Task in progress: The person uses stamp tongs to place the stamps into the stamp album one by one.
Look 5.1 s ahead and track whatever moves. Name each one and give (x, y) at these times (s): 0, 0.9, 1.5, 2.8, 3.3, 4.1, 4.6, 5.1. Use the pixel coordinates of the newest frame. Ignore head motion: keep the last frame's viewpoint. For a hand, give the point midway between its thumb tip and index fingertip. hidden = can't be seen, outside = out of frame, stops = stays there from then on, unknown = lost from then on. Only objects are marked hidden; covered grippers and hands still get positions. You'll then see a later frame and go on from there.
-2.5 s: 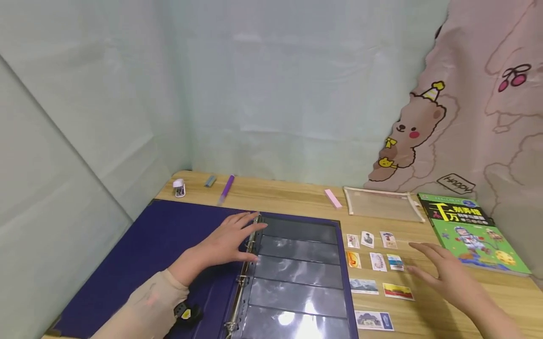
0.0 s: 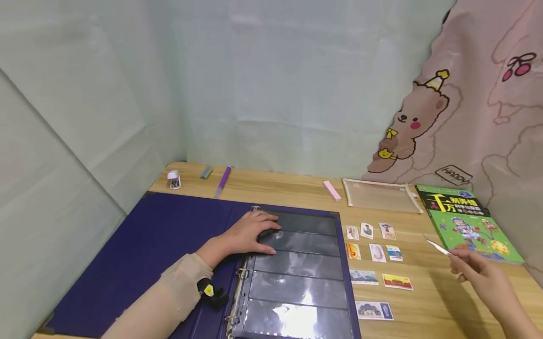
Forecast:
metal stamp tongs: (441, 250) (399, 233) (381, 230) (373, 231) (376, 229) (374, 228) (358, 225) (343, 222)
white stamp with reddish figure: (353, 233) (353, 233) (353, 233) (353, 233) (350, 232) (350, 223) (334, 221) (320, 220)
right hand: (440, 256) (395, 233) (376, 229) (369, 233) (373, 233) (373, 229) (358, 227) (343, 226)

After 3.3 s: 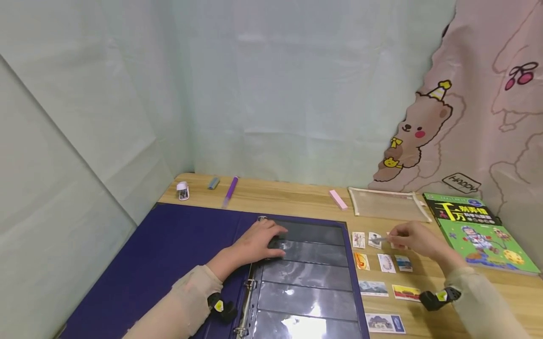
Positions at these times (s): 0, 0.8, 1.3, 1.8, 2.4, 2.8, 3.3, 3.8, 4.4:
metal stamp tongs: (384, 237) (382, 235) (365, 232) (350, 230) (330, 227) (320, 229) (310, 238) stops
white stamp with reddish figure: (358, 240) (357, 231) (341, 229) (327, 228) (307, 227) (298, 230) (289, 240) (288, 247) (290, 248)
left hand: (277, 244) (275, 253) (275, 256) (279, 254) (277, 246) (277, 244) stops
right hand: (381, 241) (381, 237) (365, 235) (350, 234) (329, 231) (317, 233) (308, 239) stops

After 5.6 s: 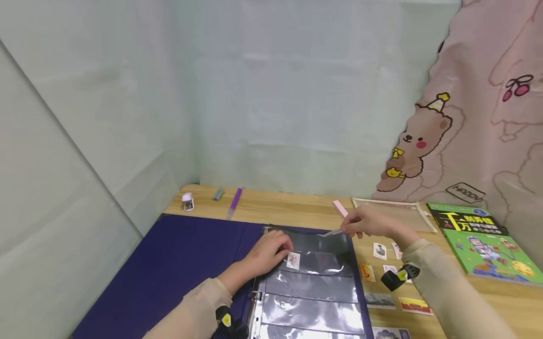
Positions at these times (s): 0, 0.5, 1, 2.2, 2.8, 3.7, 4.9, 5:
metal stamp tongs: (334, 233) (360, 232) (390, 242) (408, 254) (401, 252) (403, 251) (370, 240) (365, 239)
black-and-white portrait stamp: (379, 250) (379, 250) (379, 250) (379, 250) (379, 250) (381, 248) (348, 238) (342, 239)
right hand: (333, 233) (361, 233) (387, 244) (404, 254) (399, 255) (402, 253) (368, 243) (362, 243)

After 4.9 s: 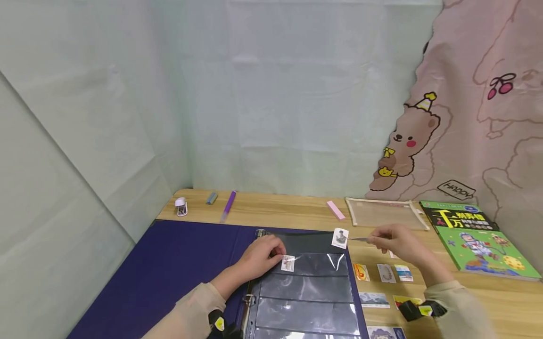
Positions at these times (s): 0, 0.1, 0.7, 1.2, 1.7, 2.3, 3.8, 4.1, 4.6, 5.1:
metal stamp tongs: (363, 239) (358, 238) (338, 239) (327, 242) (324, 246) (325, 246) (328, 251) (331, 244) (346, 236) (372, 239)
black-and-white portrait stamp: (340, 237) (335, 238) (317, 238) (308, 244) (304, 250) (306, 253) (306, 265) stops
right hand: (361, 242) (356, 242) (336, 242) (324, 244) (322, 247) (323, 246) (325, 251) (331, 245) (345, 239) (369, 241)

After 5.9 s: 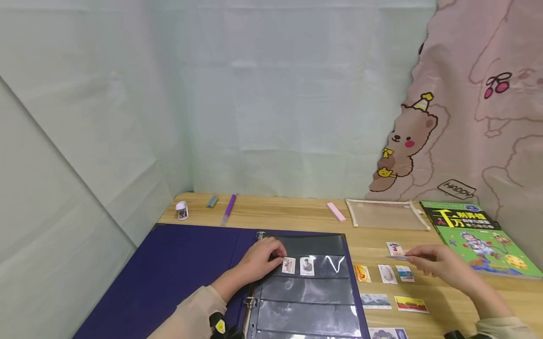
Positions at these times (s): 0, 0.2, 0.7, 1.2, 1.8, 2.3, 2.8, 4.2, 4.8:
metal stamp tongs: (403, 257) (411, 254) (422, 252) (421, 255) (417, 257) (415, 260) (416, 256) (372, 246) (351, 248)
pinkish stamp with colorful figure: (395, 250) (395, 250) (395, 250) (395, 250) (395, 250) (395, 250) (396, 247) (351, 238) (331, 242)
right hand: (400, 257) (409, 255) (419, 254) (419, 257) (415, 261) (414, 263) (415, 261) (370, 248) (348, 251)

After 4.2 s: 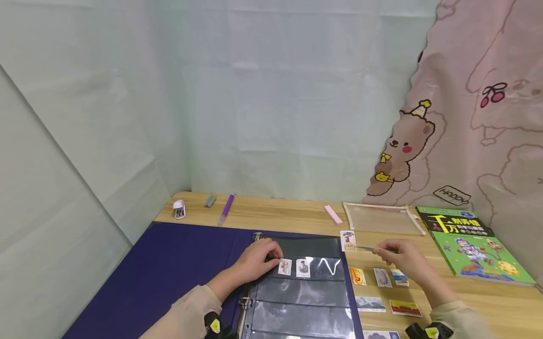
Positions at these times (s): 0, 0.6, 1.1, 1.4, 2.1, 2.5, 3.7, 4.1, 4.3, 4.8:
metal stamp tongs: (368, 249) (347, 250) (340, 255) (340, 257) (342, 256) (342, 247) (337, 247) (333, 246) (332, 249) (330, 251)
pinkish stamp with colorful figure: (348, 240) (328, 244) (321, 249) (321, 252) (323, 255) (323, 254) (321, 260) (320, 260) (319, 263) (319, 267)
right hand: (366, 251) (344, 254) (339, 258) (338, 260) (342, 258) (340, 250) (336, 247) (330, 245) (329, 247) (329, 250)

